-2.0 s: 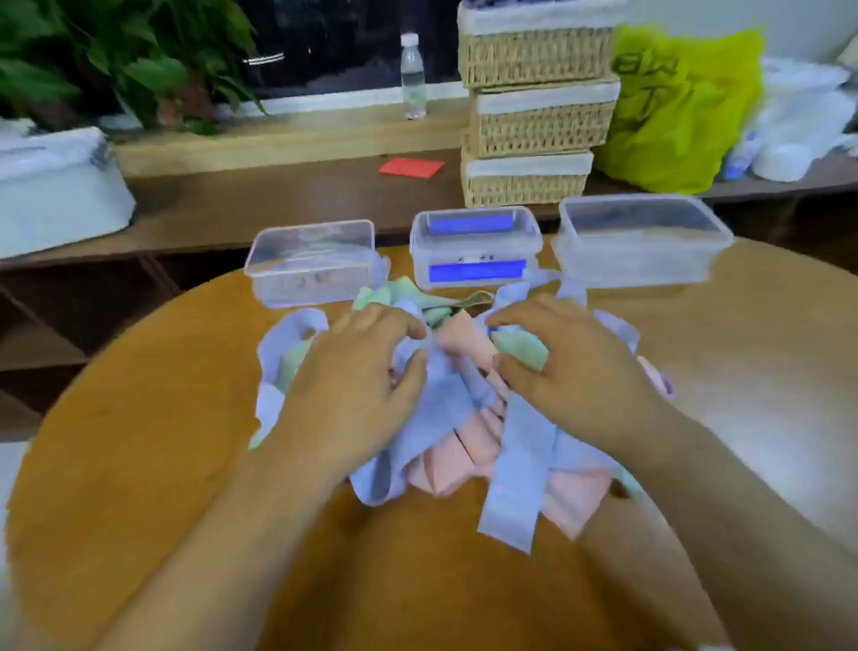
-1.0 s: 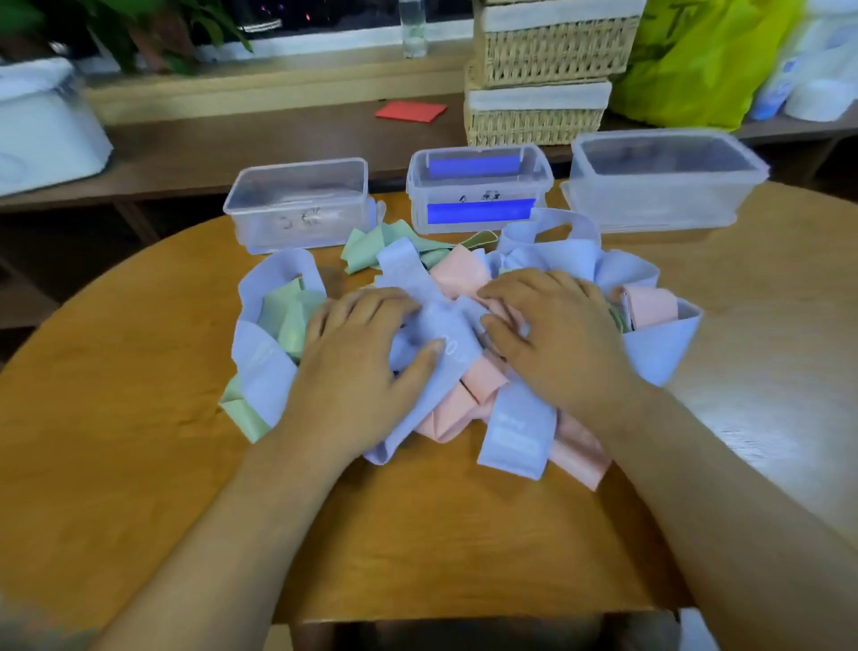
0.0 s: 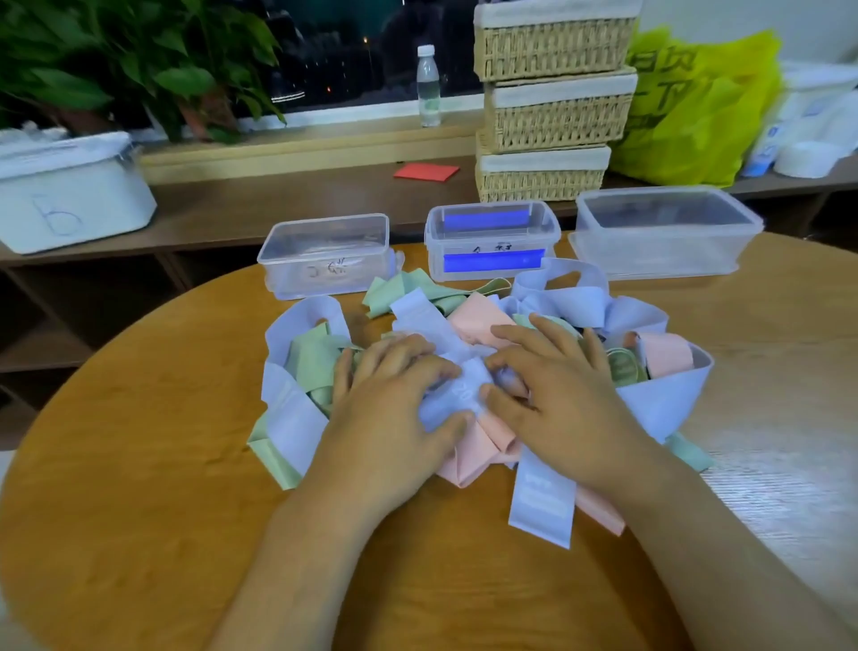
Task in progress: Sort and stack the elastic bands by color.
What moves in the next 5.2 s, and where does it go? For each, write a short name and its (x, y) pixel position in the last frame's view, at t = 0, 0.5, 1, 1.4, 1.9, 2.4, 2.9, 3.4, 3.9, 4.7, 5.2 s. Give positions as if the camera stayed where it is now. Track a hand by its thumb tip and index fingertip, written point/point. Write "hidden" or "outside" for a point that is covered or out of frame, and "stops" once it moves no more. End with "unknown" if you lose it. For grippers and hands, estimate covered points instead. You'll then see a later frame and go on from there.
blue elastic band (base of bundle): (449, 400) (457, 405) (505, 359) (531, 416) (547, 415) (541, 424) (551, 413) (521, 401) (502, 438) (456, 453) (443, 439)
blue elastic band: (544, 494) (544, 494) (544, 494) (544, 494) (544, 494) (544, 494) (544, 494) (544, 494) (544, 494) (554, 413) (517, 435)
left hand: (471, 409)/(458, 369) (459, 370)/(461, 376) (529, 383)/(518, 341) (486, 420)/(488, 373) (536, 464)/(520, 471) (512, 554)/(481, 538) (513, 492)/(459, 506) (443, 448)/(431, 412) (469, 358)/(477, 360) (454, 368)/(465, 371) (444, 350)/(428, 309)
right hand: (486, 386)/(484, 377) (485, 349)/(489, 345) (578, 256)/(568, 271) (556, 292)/(559, 298) (580, 294)/(584, 298) (604, 294)/(607, 300) (625, 286)/(629, 291) (591, 288)/(593, 284) (517, 325)/(512, 319) (522, 522)/(542, 507) (531, 427)/(534, 433)

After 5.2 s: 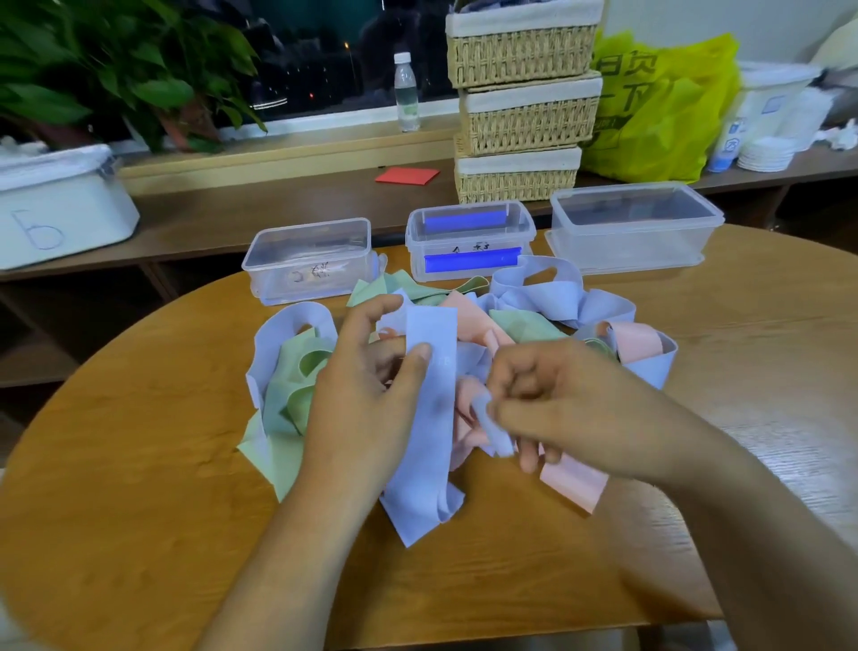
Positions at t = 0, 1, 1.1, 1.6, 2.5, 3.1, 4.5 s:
blue elastic band (base of bundle): (425, 430) (297, 373) (210, 390) (114, 520) (210, 445) (177, 419) (133, 441)
blue elastic band: (493, 423) (331, 333) (252, 344) (116, 468) hidden hidden hidden
blue elastic band: (469, 360) (469, 360) (469, 360) (469, 360) (452, 342) (322, 251) hidden
left hand: (421, 344)/(404, 305) (299, 242)/(289, 227) (195, 215)/(189, 203) (124, 271)/(176, 259) (184, 321)/(218, 320) (135, 287)/(179, 287) (62, 328)/(74, 330)
right hand: (501, 412)/(504, 417) (341, 229)/(331, 219) (284, 214)/(261, 198) (177, 224)/(140, 180) (395, 300)/(406, 298) (260, 154)/(255, 149) (306, 328)/(259, 322)

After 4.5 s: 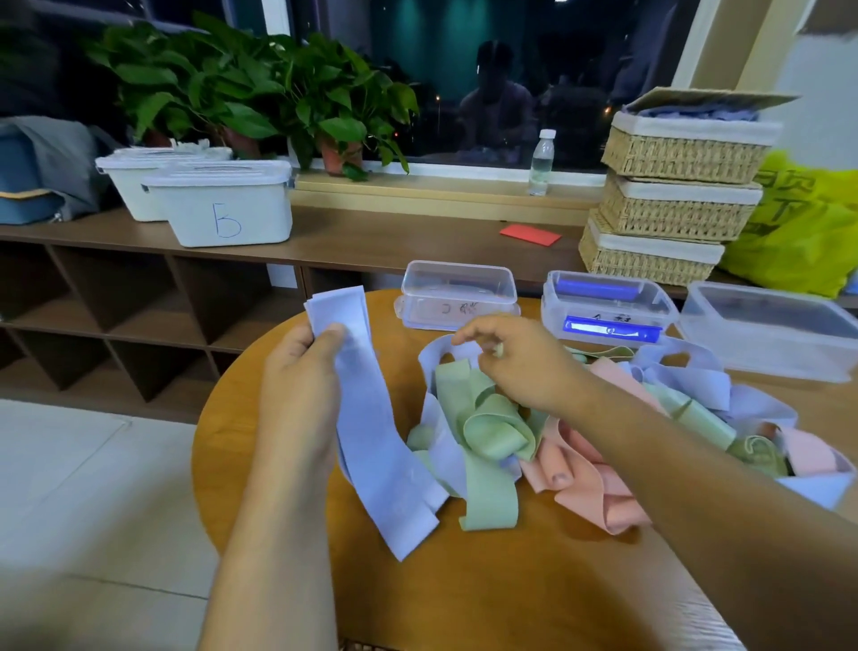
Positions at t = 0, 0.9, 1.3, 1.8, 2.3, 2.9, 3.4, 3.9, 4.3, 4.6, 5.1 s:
blue elastic band (base of bundle): (369, 430) (381, 408) (392, 412) (400, 423) (394, 408) (358, 405) (376, 410) (347, 406) (419, 374) (594, 354) outside
blue elastic band: (440, 396) (521, 251) (498, 270) (418, 375) (411, 381) (406, 369) (415, 380) (342, 377) hidden hidden hidden
green elastic band: (485, 430) (485, 430) (485, 430) (485, 430) (529, 530) (591, 465) (641, 462) (665, 469) (622, 477) (632, 522) (632, 522)
left hand: (336, 321)/(350, 326) (356, 303)/(380, 292) (376, 304)/(405, 301) (374, 300)/(409, 301) (355, 287)/(376, 272) (293, 319)/(317, 316) (308, 349)/(329, 361) (266, 367)/(285, 366) (392, 291)/(416, 291) (558, 232)/(615, 208) outside
right hand: (490, 361)/(453, 347) (562, 105)/(555, 116) (518, 123)/(511, 134) (418, 274)/(411, 273) (469, 452)/(488, 441) (578, 449)/(563, 402) (641, 461)/(623, 419) (664, 442)/(651, 410) (607, 409)/(598, 384) (652, 409)/(640, 329) outside

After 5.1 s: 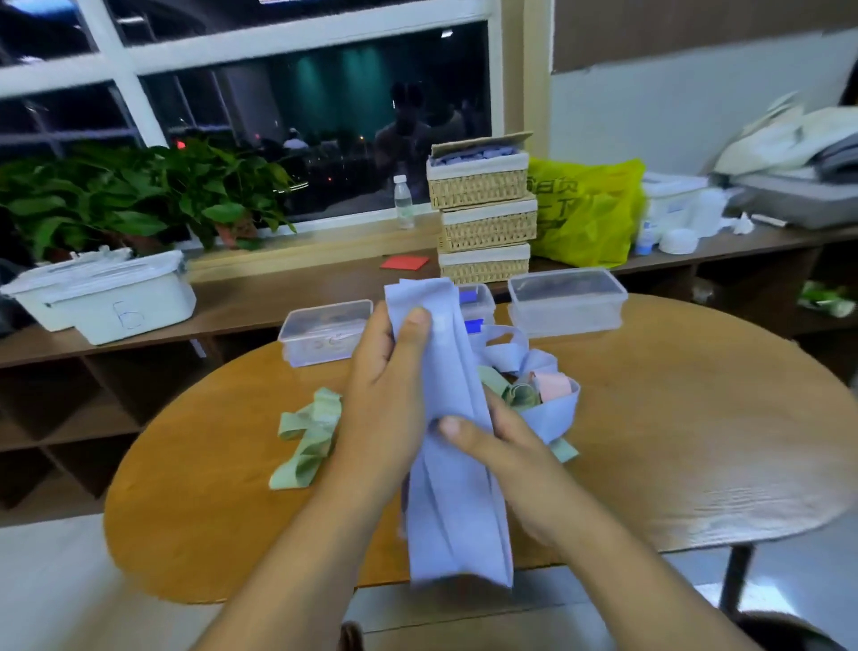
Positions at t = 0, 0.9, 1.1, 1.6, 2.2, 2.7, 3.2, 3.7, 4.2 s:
blue elastic band (base of bundle): (453, 436) (520, 383) (515, 393) (516, 426) (558, 430) (613, 439) (608, 457) (594, 465) (598, 485)
blue elastic band: (552, 413) (552, 413) (552, 413) (552, 413) (552, 413) (552, 413) (551, 401) (556, 264) (585, 440)
left hand: (422, 312)/(435, 290) (538, 318)/(528, 307) (519, 317)/(514, 307) (492, 309)/(500, 314) (538, 312)/(571, 331) (536, 345)/(547, 355) (538, 385)/(533, 395) (575, 223)/(587, 238) (599, 406)/(605, 395)
right hand: (433, 420)/(432, 373) (471, 459)/(497, 381) (485, 448)/(514, 379) (513, 432)/(498, 459) (555, 402)/(532, 390) (597, 371)/(584, 359) (615, 378)/(603, 366) (594, 379)/(586, 391) (613, 376)/(580, 386)

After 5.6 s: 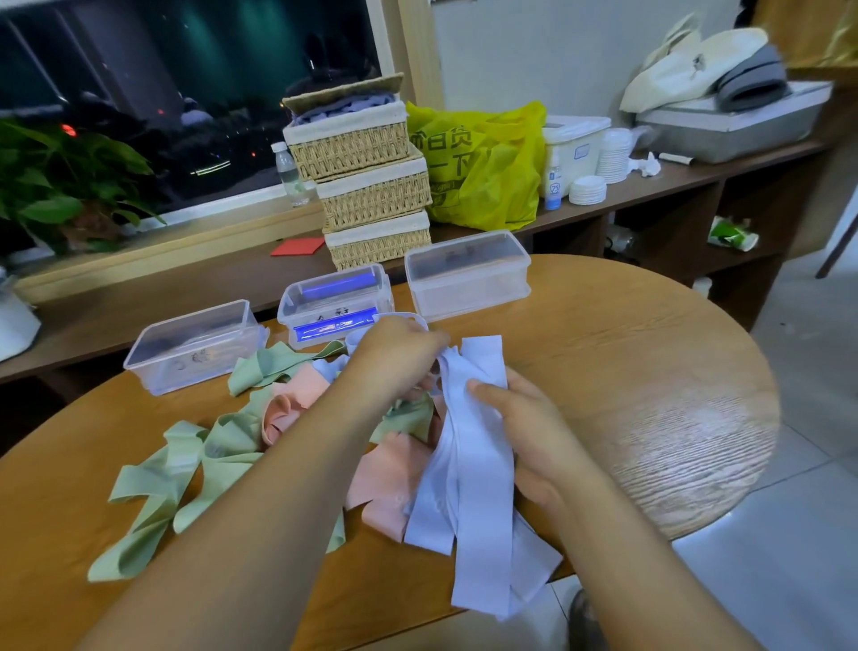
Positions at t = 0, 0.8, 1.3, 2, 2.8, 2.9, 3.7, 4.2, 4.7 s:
blue elastic band (base of bundle): (483, 477) (493, 462) (490, 459) (489, 466) (480, 463) (481, 467) (492, 450) (486, 459) (486, 456)
blue elastic band: (433, 358) (433, 358) (435, 363) (437, 345) (476, 372) (488, 377) (493, 366) hidden hidden
blue elastic band: (382, 345) (382, 345) (382, 345) (382, 345) (382, 345) (382, 345) (431, 366) (457, 353) (483, 347)
left hand: (441, 337)/(437, 354) (359, 303)/(377, 303) (439, 310)/(426, 332) (429, 320)/(421, 334) (468, 348)/(481, 360) (470, 372)/(492, 365) (449, 364)/(454, 361) (468, 334)/(466, 331) (496, 331)/(475, 316)
right hand: (475, 383)/(456, 364) (499, 362)/(479, 353) (499, 364)/(480, 354) (506, 356)/(491, 360) (497, 347)/(469, 340) (494, 347)/(473, 343) (512, 343)/(495, 346) (507, 343)/(485, 335) (496, 337)/(484, 319)

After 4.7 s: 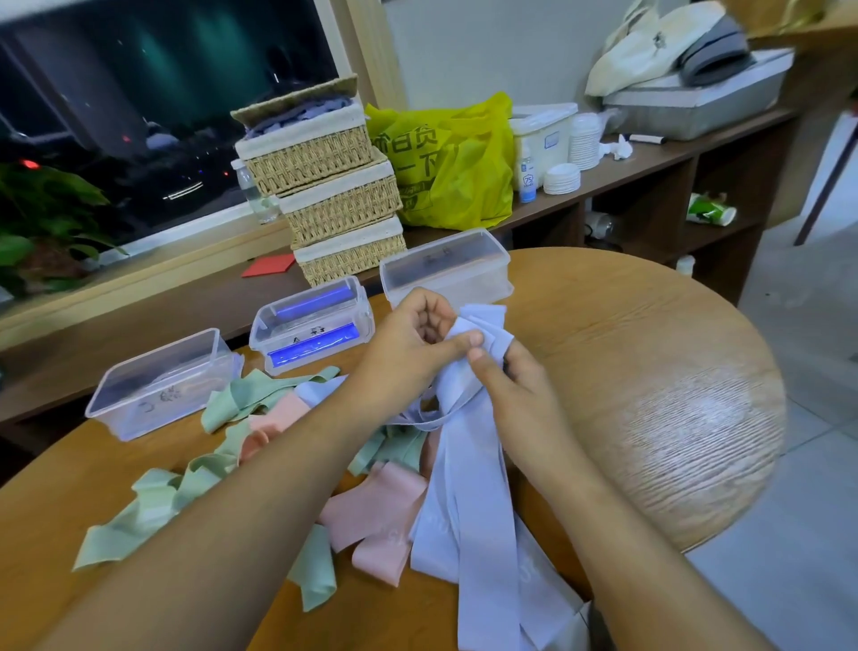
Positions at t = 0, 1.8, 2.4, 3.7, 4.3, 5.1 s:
blue elastic band (base of bundle): (480, 483) (521, 320) (553, 318) stops
blue elastic band: (319, 392) (319, 392) (319, 392) (319, 392) (319, 392) (264, 293)
left hand: (479, 340)/(456, 325) (486, 365)/(504, 395) (499, 326)/(512, 353) (424, 362)/(424, 355) (259, 456)/(266, 438) (251, 459)/(261, 444)
right hand: (479, 347)/(465, 328) (559, 190)/(537, 175) (593, 265)/(591, 269) (512, 368)/(508, 338) (381, 355)/(386, 368) (310, 204)/(309, 165)

